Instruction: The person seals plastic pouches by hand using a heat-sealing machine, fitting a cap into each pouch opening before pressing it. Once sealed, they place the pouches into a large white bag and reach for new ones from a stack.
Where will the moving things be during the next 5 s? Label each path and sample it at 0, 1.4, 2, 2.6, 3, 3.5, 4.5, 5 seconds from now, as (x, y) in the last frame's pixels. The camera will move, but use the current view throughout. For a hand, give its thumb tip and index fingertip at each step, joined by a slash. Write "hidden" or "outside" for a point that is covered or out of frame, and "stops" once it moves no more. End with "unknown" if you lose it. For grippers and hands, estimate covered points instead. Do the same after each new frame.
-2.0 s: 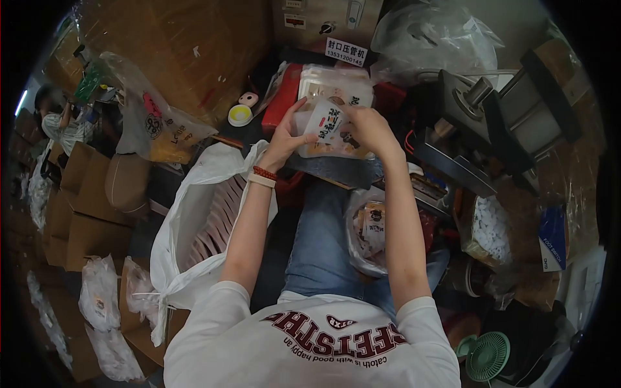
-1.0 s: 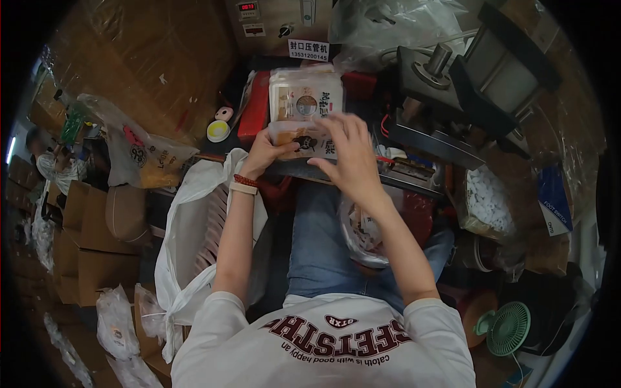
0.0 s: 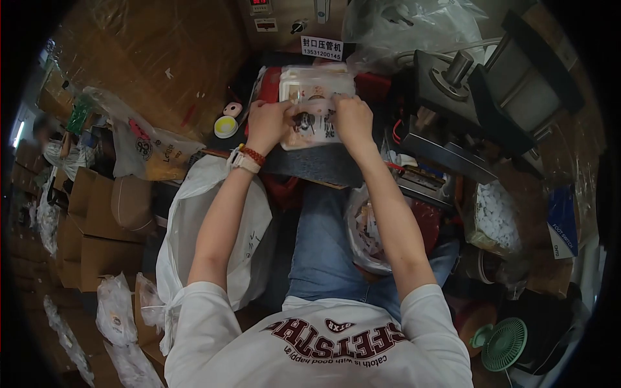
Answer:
bunch of printed plastic pouches: (311, 122) (315, 108) (317, 126) stops
printed plastic pouch: hidden (316, 114) (319, 137) (323, 185) (379, 224) (423, 219) (442, 215) (442, 215)
printed plastic pouch: hidden hidden hidden (318, 135) (318, 135) (318, 135) (318, 138) (356, 188)
white plastic spout cap: hidden hidden hidden (465, 224) (418, 244) (439, 232) (443, 201) (444, 186)
left hand: (291, 123)/(295, 109) (322, 111)/(321, 76) (343, 132)/(334, 105) (338, 200)/(347, 187) (375, 233)/(390, 225) (386, 234)/(406, 222) (377, 165)/(362, 130) (363, 211)/(379, 199)
right hand: (334, 116)/(337, 107) (335, 113)/(354, 92) (484, 216)/(487, 205) (449, 220)/(454, 211) (424, 244)/(427, 235) (423, 245)/(436, 227) (474, 215)/(479, 204) (435, 239)/(443, 225)

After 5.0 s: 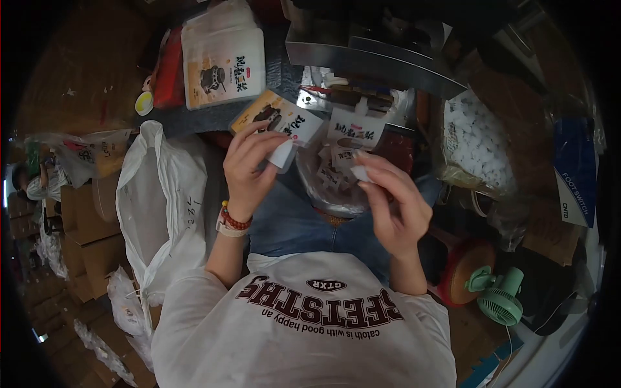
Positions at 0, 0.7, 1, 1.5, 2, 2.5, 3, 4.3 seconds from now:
printed plastic pouch: (278, 125) (244, 109) (246, 114) (322, 196) (343, 185) (359, 187) (359, 144) (353, 169)
printed plastic pouch: (225, 79) (225, 79) (225, 79) (225, 79) (225, 79) (225, 79) (225, 79) (282, 140)
white plastic spout cap: (361, 173) (342, 180) (365, 166) (361, 190) (390, 183) (381, 141) hidden hidden
left hand: (273, 155)/(285, 138) (261, 134)/(264, 110) (259, 131)/(265, 111) (306, 192)/(333, 176) (324, 187)/(347, 172) (354, 176)/(354, 173) (352, 106)/(357, 112) (275, 155)/(288, 134)
right hand: (361, 186)/(365, 167) (346, 194)/(350, 176) (373, 180)/(381, 158) (361, 196)/(386, 158) (382, 199)/(418, 154) (381, 170)/(408, 128) (465, 157)/(467, 145) (383, 175)/(385, 155)

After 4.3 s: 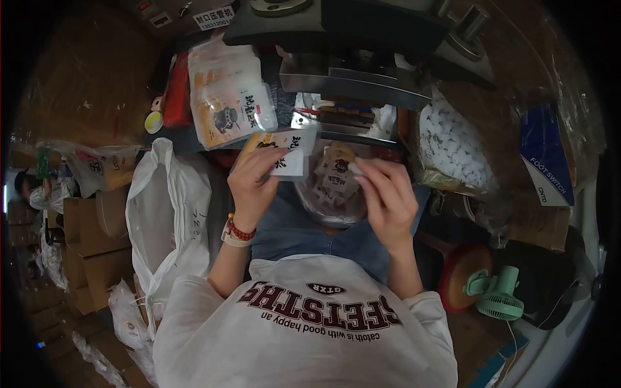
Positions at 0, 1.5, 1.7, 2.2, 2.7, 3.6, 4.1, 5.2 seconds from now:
printed plastic pouch: (278, 153) (339, 135) (339, 135) hidden hidden hidden hidden hidden
printed plastic pouch: (237, 115) (265, 149) (298, 168) (345, 152) (342, 152) hidden hidden hidden
printed plastic pouch: hidden (234, 110) (234, 110) (234, 110) (241, 122) (346, 158) (343, 150) hidden
printed plastic pouch: hidden hidden hidden hidden hidden (236, 111) (238, 118) (346, 155)
white plastic spout cap: (354, 169) hidden (347, 106) hidden hidden hidden hidden hidden
white plastic spout cap: hidden (377, 153) (328, 173) hidden hidden hidden hidden hidden
white plastic spout cap: hidden hidden hidden hidden (426, 137) (350, 110) hidden hidden
left hand: (273, 169)/(283, 150) (261, 164)/(275, 142) (285, 180)/(305, 159) (344, 130)/(348, 133) (255, 150)/(248, 121) (343, 139)/(348, 145) (271, 150)/(252, 113) (344, 126)/(348, 129)
right hand: (362, 179)/(362, 161) (373, 162)/(376, 142) (341, 182)/(334, 167) (428, 140)/(433, 126) (439, 144)/(441, 136) (435, 131)/(444, 121) (425, 148)/(434, 134) (425, 139)/(428, 127)

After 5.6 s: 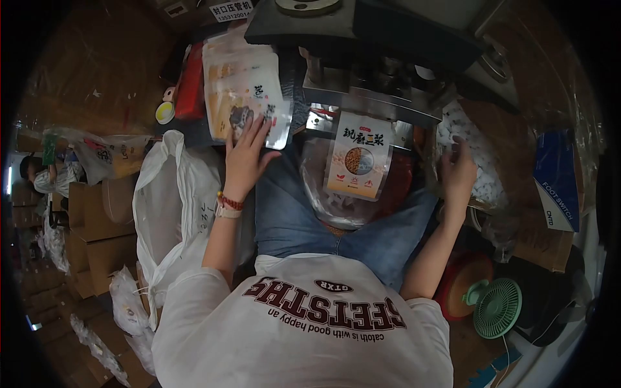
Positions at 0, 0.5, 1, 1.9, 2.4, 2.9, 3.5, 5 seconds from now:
printed plastic pouch: (253, 120) (299, 167) (358, 173) (358, 159) hidden hidden hidden hidden
printed plastic pouch: hidden (246, 106) (246, 106) (285, 154) (356, 178) (359, 156) (359, 156) hidden
printed plastic pouch: hidden hidden hidden (246, 106) (246, 106) (246, 106) (296, 160) (363, 155)
printed plastic pouch: hidden hidden hidden hidden hidden hidden (246, 108) (277, 152)
white plastic spout cap: hidden (361, 172) (366, 123) hidden hidden hidden hidden hidden
white plastic spout cap: hidden hidden hidden (351, 173) (369, 128) (368, 126) (367, 124) hidden
left hand: (263, 146)/(260, 121) (295, 183)/(315, 166) (355, 148)/(358, 156) (278, 167)/(295, 147) (358, 159)/(359, 165) (319, 129)/(287, 94) (290, 177)/(305, 159) (276, 167)/(288, 149)
right hand: (448, 155)/(455, 141) (366, 185)/(367, 164) (443, 152)/(453, 137) (351, 177)/(360, 153) (435, 154)/(446, 140) (445, 160)/(450, 151) (378, 185)/(385, 165) (364, 172)/(367, 155)

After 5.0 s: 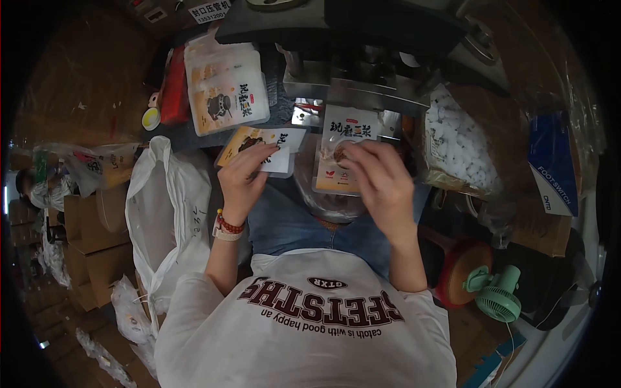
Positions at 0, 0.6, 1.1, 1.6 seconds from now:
printed plastic pouch: (262, 150) (347, 164) (345, 148) (345, 148)
printed plastic pouch: (230, 104) (230, 104) (228, 102) (269, 149)
white plastic spout cap: (343, 155) (353, 110) stops
left hand: (262, 166)/(274, 147) (344, 139)/(347, 149) (274, 127)/(248, 91) (263, 168)/(273, 150)
right hand: (350, 166)/(352, 148) (448, 146)/(459, 131) (439, 147)/(444, 133) (428, 156)/(441, 134)

